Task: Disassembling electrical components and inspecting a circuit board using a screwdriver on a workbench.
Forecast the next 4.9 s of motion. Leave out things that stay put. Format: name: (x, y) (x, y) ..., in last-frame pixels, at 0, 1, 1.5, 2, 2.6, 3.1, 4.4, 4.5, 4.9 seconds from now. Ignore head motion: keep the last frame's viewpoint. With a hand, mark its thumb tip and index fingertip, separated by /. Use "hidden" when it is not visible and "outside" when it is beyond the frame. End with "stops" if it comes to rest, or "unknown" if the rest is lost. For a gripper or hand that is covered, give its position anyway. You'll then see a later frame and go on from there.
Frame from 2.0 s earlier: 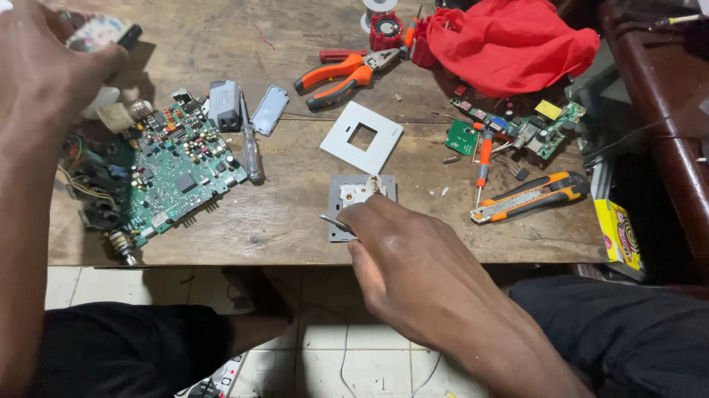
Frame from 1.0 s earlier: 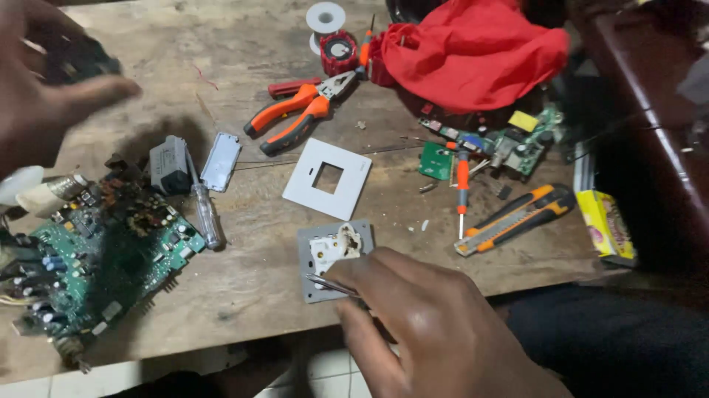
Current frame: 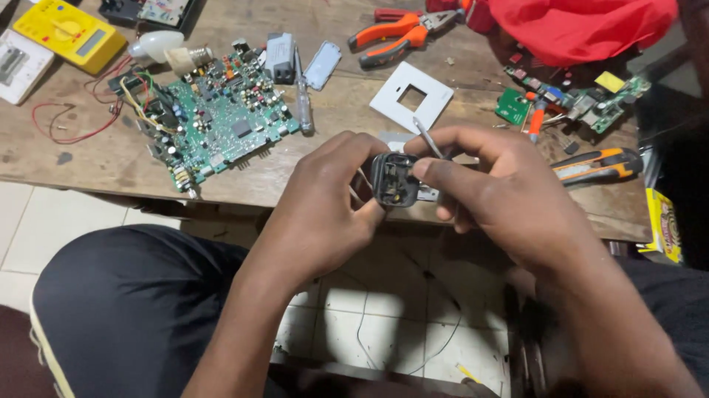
black open electrical plug: (395, 180) (390, 169) (350, 159) (354, 159) (357, 164) (369, 176) (372, 175) (374, 179) (366, 183)
black-handled screwdriver: (432, 144) (423, 150) (410, 181) (405, 191) (399, 193) (406, 202) (435, 192) (439, 185) (428, 186)
left hand: (370, 203)/(385, 167) (373, 207)/(390, 141) (325, 114)/(367, 141) (334, 119)/(369, 145) (350, 133)/(374, 129) (367, 142)/(372, 168) (364, 142)/(384, 163) (365, 145)/(386, 170) (344, 136)/(376, 170)
right hand: (426, 175)/(407, 156) (422, 175)/(409, 164) (404, 193)/(394, 150) (397, 206)/(388, 176) (392, 205)/(377, 187) (393, 214)/(391, 191) (412, 202)/(423, 168) (410, 194)/(434, 159) (416, 170)/(438, 172)

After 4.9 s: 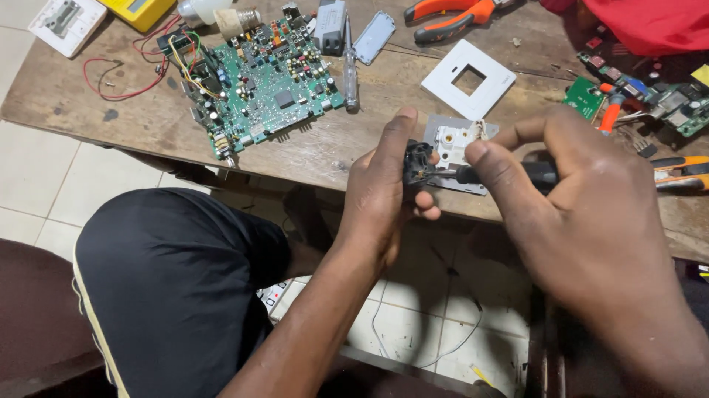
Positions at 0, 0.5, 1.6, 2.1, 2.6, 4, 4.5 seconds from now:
black-handled screwdriver: (493, 175) (507, 163) (500, 164) (504, 161) (504, 169) (505, 167) (510, 167)
left hand: (401, 112)/(429, 152) (414, 114)/(434, 161) (399, 133)/(432, 154) (409, 123)/(439, 155) stops
right hand: (483, 156)/(506, 160) (462, 169)/(504, 137) (503, 187)/(501, 111) (516, 183)/(504, 108) (499, 190)/(495, 113) (509, 192)/(487, 117) (512, 185)/(502, 109)

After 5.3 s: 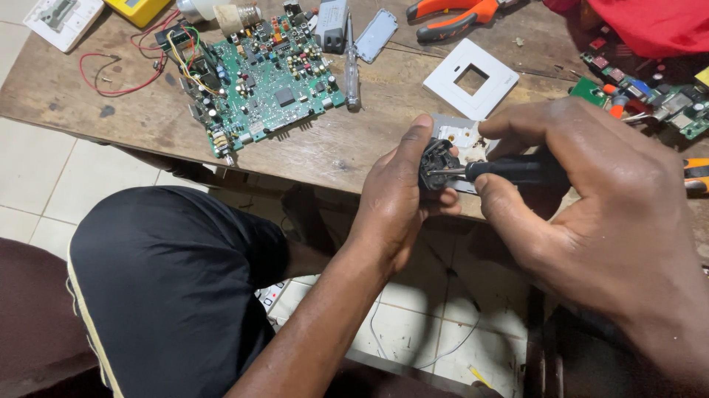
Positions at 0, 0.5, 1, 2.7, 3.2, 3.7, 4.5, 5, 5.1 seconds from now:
black open electrical plug: (438, 166) (438, 166) (431, 169) (432, 171) (434, 177) (436, 171) (446, 163) (453, 161) (454, 160)
black-handled screwdriver: (504, 169) (505, 171) (483, 182) hidden hidden (582, 144) (518, 162) stops
left hand: (419, 122)/(452, 151) (419, 123)/(449, 152) (411, 132)/(435, 130) (412, 126)/(451, 154) (418, 122)/(456, 163) (424, 115)/(445, 127) (434, 120)/(466, 139) (437, 115)/(464, 139) (438, 115)/(463, 136)
right hand: (500, 187)/(497, 134) (497, 188)/(499, 127) (452, 203)/(451, 132) unknown

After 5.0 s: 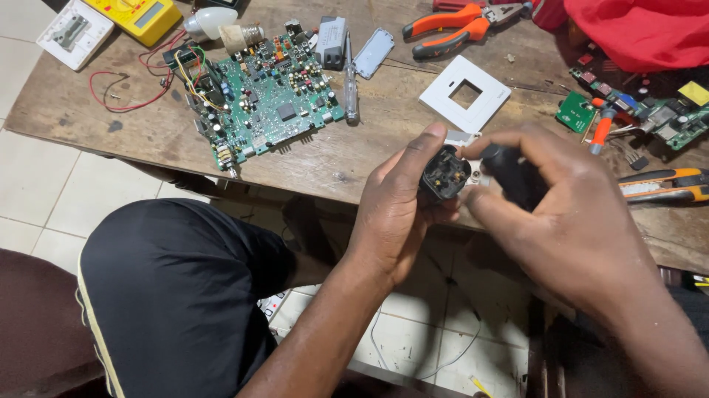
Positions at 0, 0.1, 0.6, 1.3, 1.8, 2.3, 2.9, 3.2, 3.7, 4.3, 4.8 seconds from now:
black open electrical plug: (445, 174) (447, 173) (461, 160) (459, 162) (457, 158) (447, 162) (431, 163) (433, 166) (429, 168) stops
black-handled screwdriver: (511, 175) (511, 175) (516, 172) (513, 179) (511, 176) (504, 182) (500, 179) (499, 179) (497, 181) (525, 160) (523, 157)
left hand: (429, 131)/(455, 153) (430, 131)/(455, 150) (426, 132)/(457, 148) (424, 135)/(452, 148) (425, 132)/(453, 152) (412, 129)/(446, 152) (400, 127)/(437, 152) (401, 130)/(436, 156) (399, 132)/(432, 154) (397, 130)/(438, 150) (397, 126)/(448, 149)
right hand: (473, 204)/(477, 164) (453, 219)/(473, 151) (455, 206)/(486, 153) (471, 207)/(483, 146) (470, 195)/(479, 153) (462, 202)/(476, 164) (467, 199)/(468, 171) (469, 197)/(472, 174) (466, 201)/(468, 174) (531, 178)/(545, 134) (528, 174)/(548, 144)

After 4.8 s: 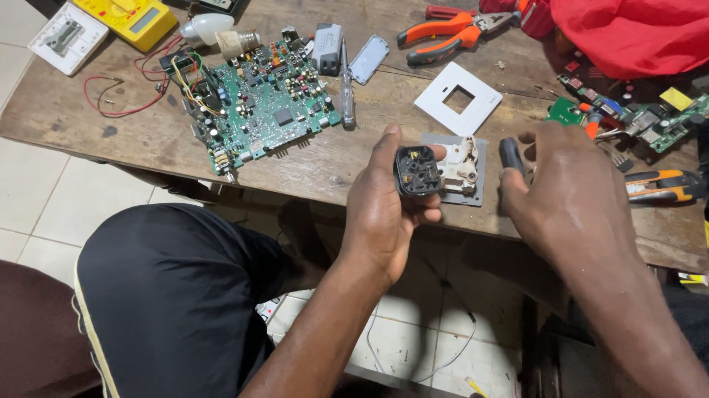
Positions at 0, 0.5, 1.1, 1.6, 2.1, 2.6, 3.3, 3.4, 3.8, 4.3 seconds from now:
black open electrical plug: (418, 171) (434, 176) (433, 182) (417, 195) (417, 200) stops
left hand: (390, 131)/(439, 153) (407, 131)/(448, 150) (408, 137)/(438, 154) (387, 128)/(424, 150) (389, 128)/(430, 153) (390, 133)/(430, 160) (393, 136)/(423, 161) (394, 135)/(424, 160) (389, 133)/(428, 158) (386, 130)/(434, 154)
right hand: (517, 177)/(536, 148) (476, 202)/(467, 155) (454, 223)/(443, 155) (435, 236)/(414, 162) (434, 244)/(413, 167) (434, 245)/(415, 169) (436, 241)/(417, 168) stops

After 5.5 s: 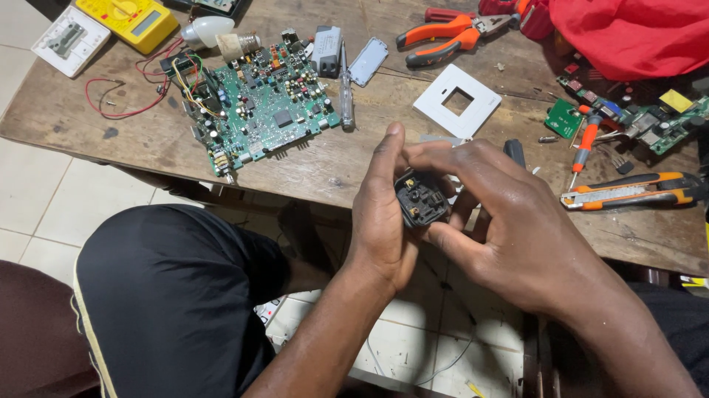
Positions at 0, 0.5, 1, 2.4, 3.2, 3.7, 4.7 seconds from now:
black open electrical plug: (422, 199) (419, 201) (424, 202) (422, 200) (415, 199) (440, 182) (455, 176)
left hand: (389, 130)/(445, 143) (389, 130)/(443, 150) (394, 129)/(444, 152) (387, 135)/(428, 159) (380, 136)/(418, 160) (389, 138)/(422, 158) (423, 149)/(439, 155)
right hand: (440, 238)/(413, 163) (452, 230)/(412, 165) (456, 231)/(419, 167) (449, 236)/(418, 167) (435, 239)/(410, 168) (472, 217)/(452, 155) (458, 219)/(462, 144)

